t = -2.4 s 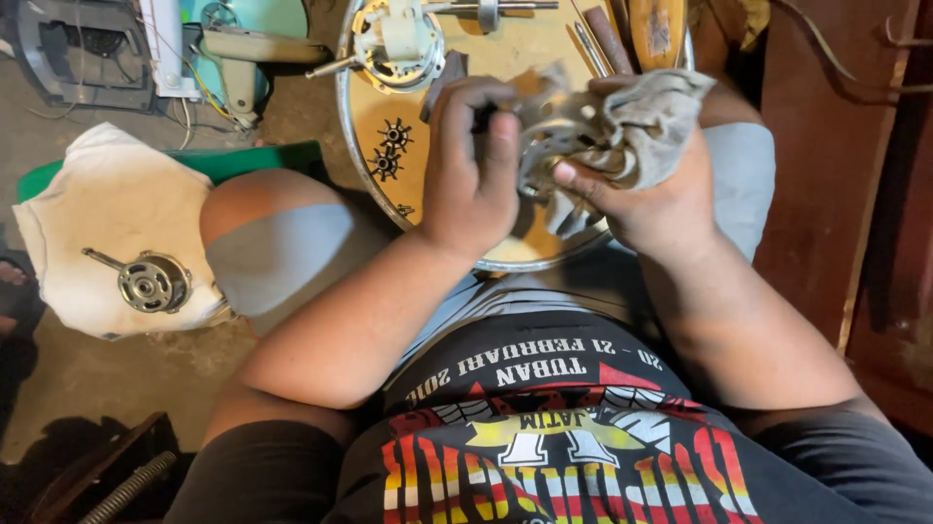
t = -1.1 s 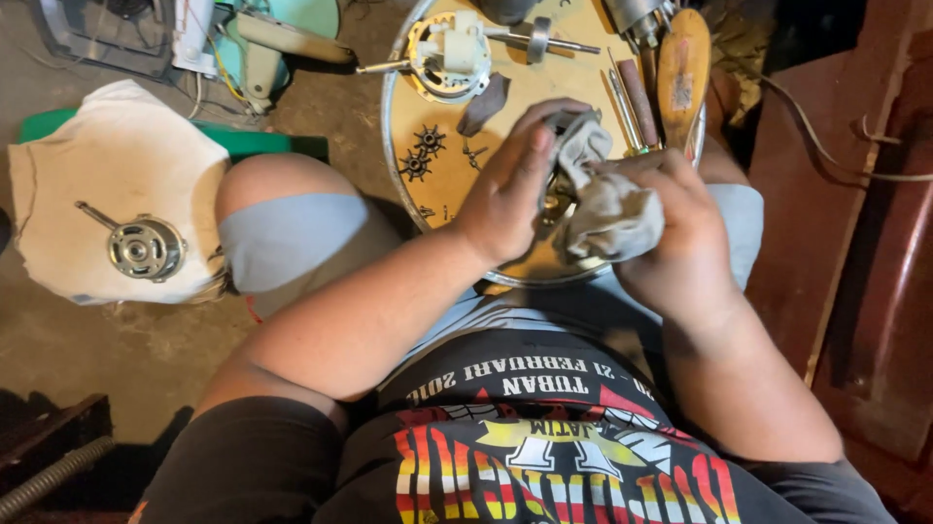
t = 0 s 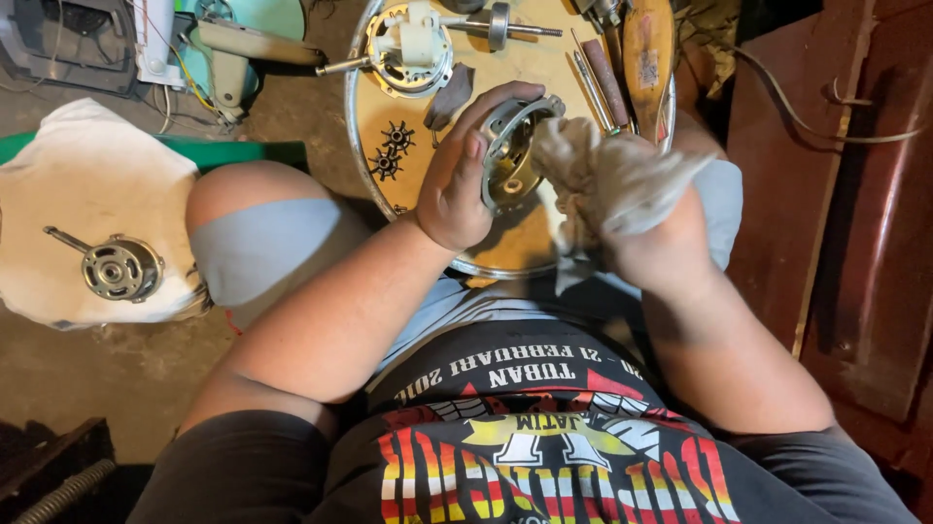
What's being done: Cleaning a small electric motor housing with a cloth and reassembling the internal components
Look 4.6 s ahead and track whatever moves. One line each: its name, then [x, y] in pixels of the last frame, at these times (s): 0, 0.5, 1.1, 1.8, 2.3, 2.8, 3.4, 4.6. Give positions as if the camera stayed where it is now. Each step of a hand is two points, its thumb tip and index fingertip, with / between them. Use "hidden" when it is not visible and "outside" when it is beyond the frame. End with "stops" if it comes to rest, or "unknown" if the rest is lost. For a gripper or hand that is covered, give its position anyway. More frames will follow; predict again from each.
round metal motor housing cover: [518, 150] [511, 147] [521, 144] [535, 159] [524, 149] [514, 148] [503, 134] [534, 165]
grey cleaning cloth: [609, 182] [663, 149] [547, 103] stops
green-handled screwdriver: [595, 90] [595, 90] [595, 90] [595, 90] [595, 90] [595, 90] hidden [622, 112]
left hand: [475, 140]/[534, 90] [463, 129]/[519, 79] [479, 132]/[500, 132] [512, 145]/[521, 128] [491, 123]/[501, 140] [454, 98]/[492, 103] [495, 90]/[485, 99] [501, 162]/[518, 106]
right hand: [589, 204]/[596, 176] [636, 184]/[668, 126] [556, 175]/[577, 124] [531, 164]/[545, 150] [544, 156]/[561, 128] [599, 156]/[604, 126] [593, 152]/[618, 122] [683, 80]/[643, 119]

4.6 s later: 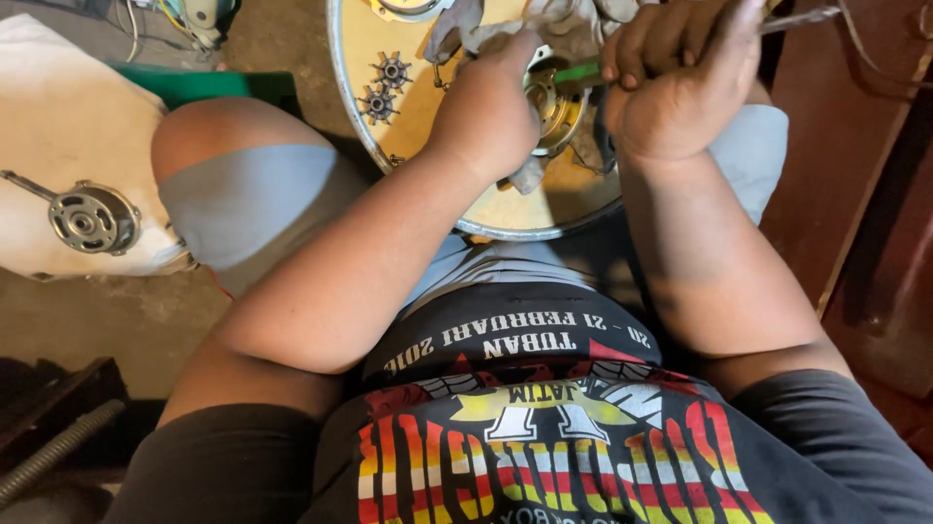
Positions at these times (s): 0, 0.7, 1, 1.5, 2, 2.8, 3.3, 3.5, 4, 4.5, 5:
round metal motor housing cover: [551, 111] [552, 107] [552, 101] [542, 103] [529, 75] [502, 85] [431, 50] [425, 42] [412, 43] [453, 49] [532, 103]
grey cleaning cloth: [561, 36] [561, 36] [561, 36] [561, 36] [561, 36] [561, 36] [594, 33] [597, 16] [642, 26] stops
green-handled screwdriver: [678, 47] [708, 51] [690, 54] [743, 61] [621, 106] [643, 15] [621, 100] stops
dark piece of sandpaper: [452, 32] [452, 32] [452, 32] [452, 32] [452, 32] [452, 32] [452, 32] [452, 32] [475, 11] [532, 25] [574, 117]
left hand: [512, 106]/[535, 36] [512, 95]/[528, 47] [510, 95]/[526, 56] [512, 89]/[523, 51] [492, 101]/[503, 38] [492, 83]/[492, 67] [434, 47]/[414, 28] [424, 38]/[405, 15] [402, 31]/[382, 2] [448, 56]/[414, 29] [518, 130]/[550, 81]
right hand: [756, 1]/[693, 56] [779, 11]/[707, 63] [747, 16]/[685, 70] [811, 18]/[742, 57] [618, 87]/[615, 59] [638, 55]/outside [650, 13]/outside outside [485, 83]/[478, 57] [527, 27]/[530, 17] [567, 126]/[574, 112]

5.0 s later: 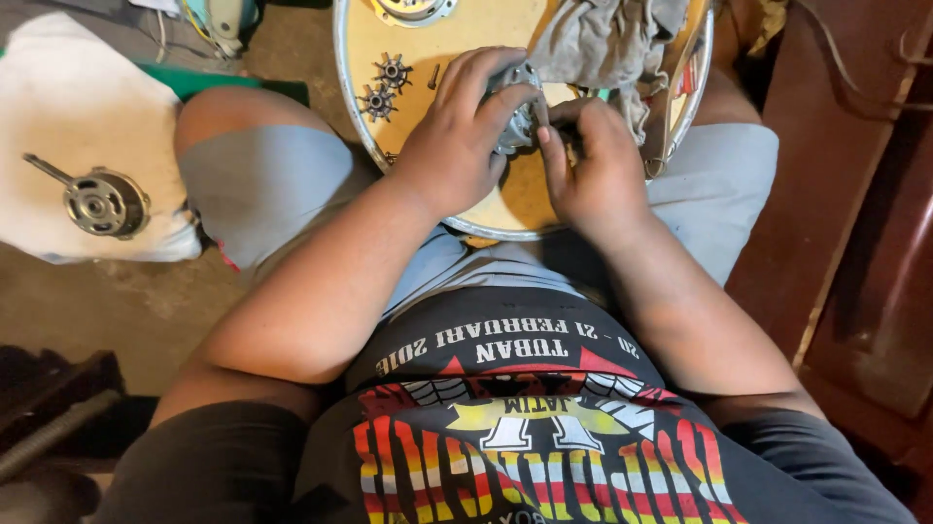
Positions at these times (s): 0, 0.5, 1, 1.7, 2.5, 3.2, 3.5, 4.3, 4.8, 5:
round metal motor housing cover: [515, 111] [515, 119] [519, 132] [519, 132] [522, 135] [548, 147] [552, 153] [537, 147] [538, 142] [534, 150]
dark piece of sandpaper: [551, 124] [554, 141] [565, 136] [549, 156] [551, 154] [625, 113] [626, 124] [597, 152] [591, 150] [571, 153]
left hand: [501, 137]/[531, 89] [508, 161]/[519, 69] [514, 169]/[519, 80] [512, 168]/[518, 81] [510, 170]/[519, 87] [577, 205]/[514, 55] [541, 177]/[531, 162] [525, 170]/[515, 173] [521, 180]/[517, 144] [528, 177]/[518, 152]
right hand: [548, 134]/[555, 120] [542, 148]/[553, 113] [539, 147]/[551, 149] [541, 146]/[553, 154] [545, 147]/[553, 152] [627, 116]/[634, 112] [594, 139]/[617, 148] [567, 143]/[590, 156] [592, 126]/[608, 134] [560, 143]/[575, 142]

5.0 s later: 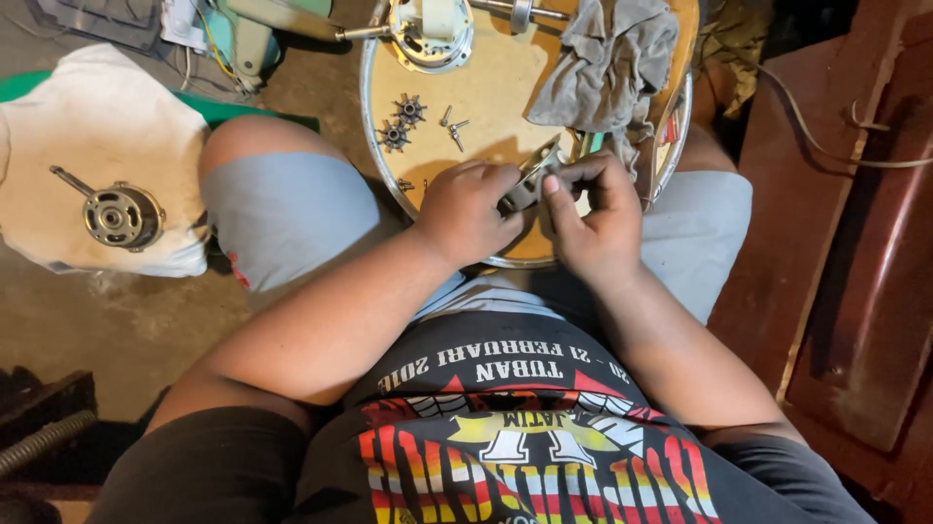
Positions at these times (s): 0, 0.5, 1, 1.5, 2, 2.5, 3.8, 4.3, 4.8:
round metal motor housing cover: [526, 185] [521, 183] [528, 183] [528, 169] [539, 160] [531, 183] [535, 162] [530, 161] [538, 157]
dark piece of sandpaper: [561, 186] [559, 185] [569, 179] [564, 178] [556, 176] [566, 171] [563, 164] stops
left hand: [520, 208]/[512, 186] [518, 205]/[527, 176] [518, 204]/[533, 169] [532, 193]/[519, 169] [520, 198]/[529, 155] [527, 210]/[535, 157] [520, 199]/[520, 181] [521, 203]/[533, 148] [524, 201]/[537, 151]
right hand: [550, 179]/[564, 179] [548, 179]/[556, 191] [554, 172]/[558, 179] [570, 170]/[572, 167] [559, 174]/[560, 162] [568, 167]/[569, 155] [561, 170]/[559, 145] [528, 191]/[553, 133] [536, 187]/[563, 137]

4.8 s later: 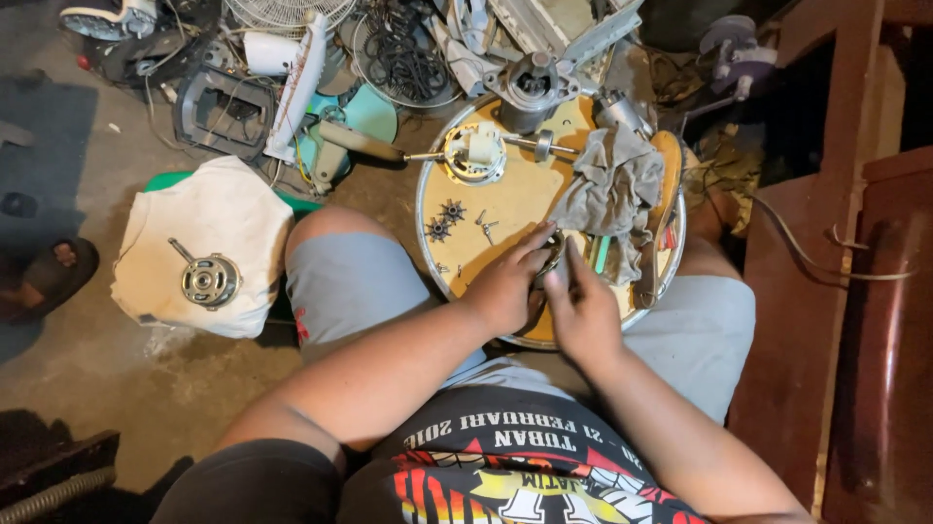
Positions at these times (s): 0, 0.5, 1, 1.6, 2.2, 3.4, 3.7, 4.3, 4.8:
left hand: [536, 292]/[547, 254] [546, 288]/[558, 244] [546, 274]/[561, 238] [540, 298]/[548, 240] [549, 265]/[556, 227] [547, 271]/[554, 234] [545, 279]/[549, 248] [551, 274]/[557, 246] [544, 275]/[552, 251]
right hand: [547, 280]/[568, 243] [532, 282]/[573, 238] [511, 285]/[568, 240] [502, 284]/[564, 233] [513, 270]/[572, 228] [502, 272]/[567, 238] [500, 273]/[570, 236] [508, 268]/[574, 232] [501, 281]/[565, 244]

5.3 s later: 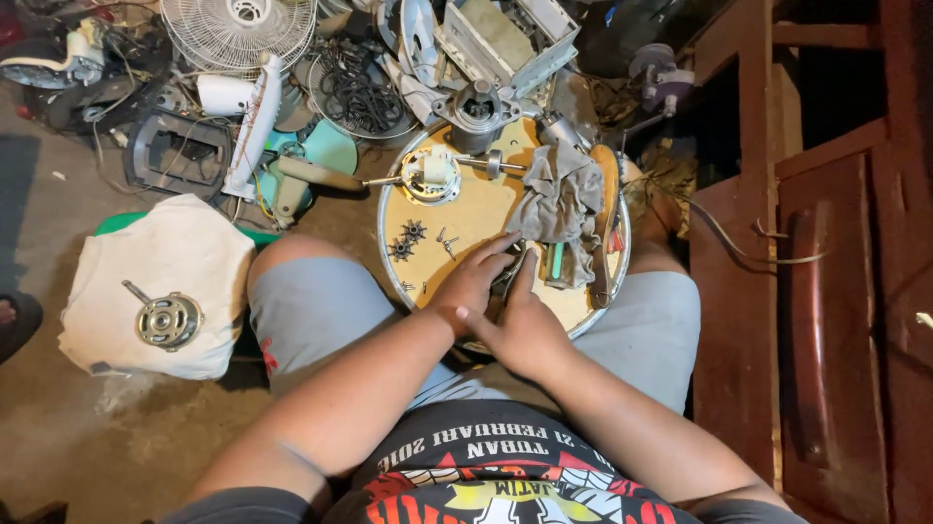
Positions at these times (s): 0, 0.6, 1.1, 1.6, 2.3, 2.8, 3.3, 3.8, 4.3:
left hand: [511, 301]/[512, 263] [510, 294]/[516, 263] [513, 323]/[515, 261] [516, 300]/[517, 265] [510, 283]/[517, 257] [515, 290]/[516, 248] [502, 292]/[508, 251] [501, 286]/[507, 243] [497, 275]/[512, 246]
right hand: [464, 301]/[528, 254] [467, 303]/[528, 258] [464, 307]/[530, 258] [476, 294]/[530, 250] [474, 289]/[529, 248] [467, 298]/[523, 251] [460, 308]/[525, 255] [487, 291]/[525, 236] [474, 298]/[529, 242]

